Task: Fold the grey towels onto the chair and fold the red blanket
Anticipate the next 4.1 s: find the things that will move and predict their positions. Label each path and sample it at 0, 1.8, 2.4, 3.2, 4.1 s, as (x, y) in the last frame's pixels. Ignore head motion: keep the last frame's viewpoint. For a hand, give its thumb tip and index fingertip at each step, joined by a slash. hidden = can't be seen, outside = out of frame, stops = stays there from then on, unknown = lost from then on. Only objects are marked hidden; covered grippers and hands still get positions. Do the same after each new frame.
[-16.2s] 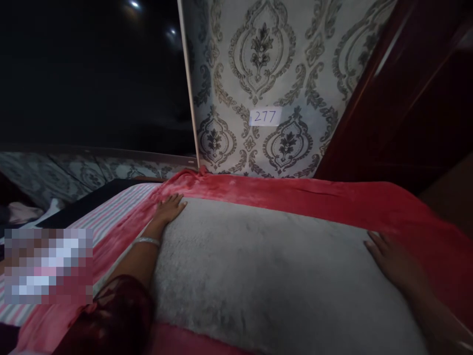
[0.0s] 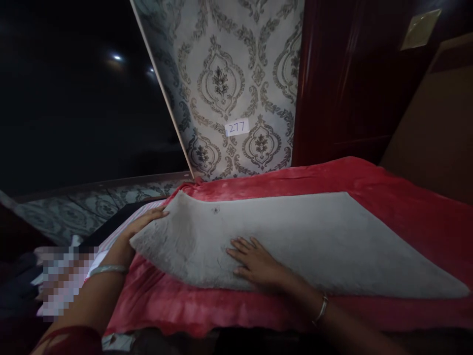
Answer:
grey towel: (277, 237) (287, 241) (285, 242) hidden (286, 234)
left hand: (169, 211)/(174, 207) (229, 249)/(225, 234) (226, 249)/(223, 235) unknown
right hand: (232, 274)/(225, 251) (285, 229)/(283, 213) (291, 233)/(289, 216) (239, 271)/(232, 245) (305, 254)/(293, 244)

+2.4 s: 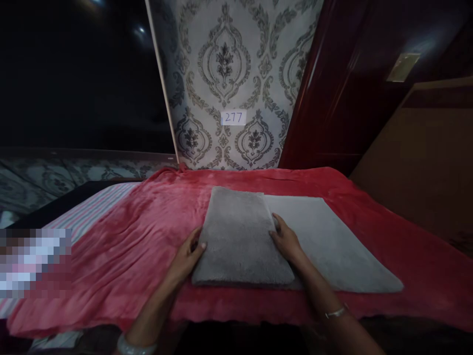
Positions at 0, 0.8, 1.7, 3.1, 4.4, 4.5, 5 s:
grey towel: (266, 239) hidden (270, 231) (255, 234) (250, 233) (249, 234) (252, 235)
right hand: (272, 231)/(271, 214) (218, 265)/(213, 238) (285, 251)/(274, 241) (241, 265)/(232, 245) (227, 266)/(219, 256) (227, 266)/(218, 256) (233, 273)/(221, 268)

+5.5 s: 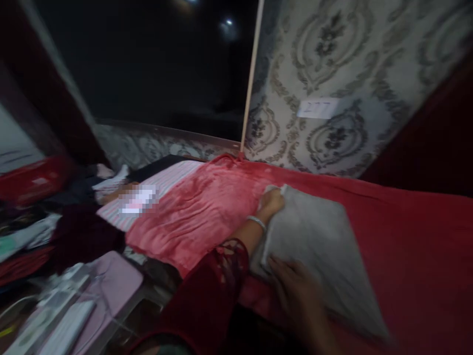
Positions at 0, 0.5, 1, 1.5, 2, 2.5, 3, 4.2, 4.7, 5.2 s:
grey towel: (314, 247) (308, 233) (311, 237) (309, 239) (311, 239) (300, 241) stops
left hand: (281, 197)/(282, 196) (282, 193)/(283, 192) (282, 193)/(284, 192) (280, 193)/(283, 193) (280, 193)/(282, 192) (301, 194)/(300, 178) (310, 206)/(301, 192) (290, 282)/(306, 248) (286, 270)/(300, 251) (287, 266)/(300, 255)
right hand: (281, 274)/(265, 261) (289, 259)/(284, 234) (276, 284)/(268, 250) (272, 269)/(264, 252) (273, 266)/(261, 253) (337, 219)/(332, 202) (313, 217)/(314, 205) (281, 203)/(277, 191) (277, 200)/(275, 187) (282, 202)/(280, 191)

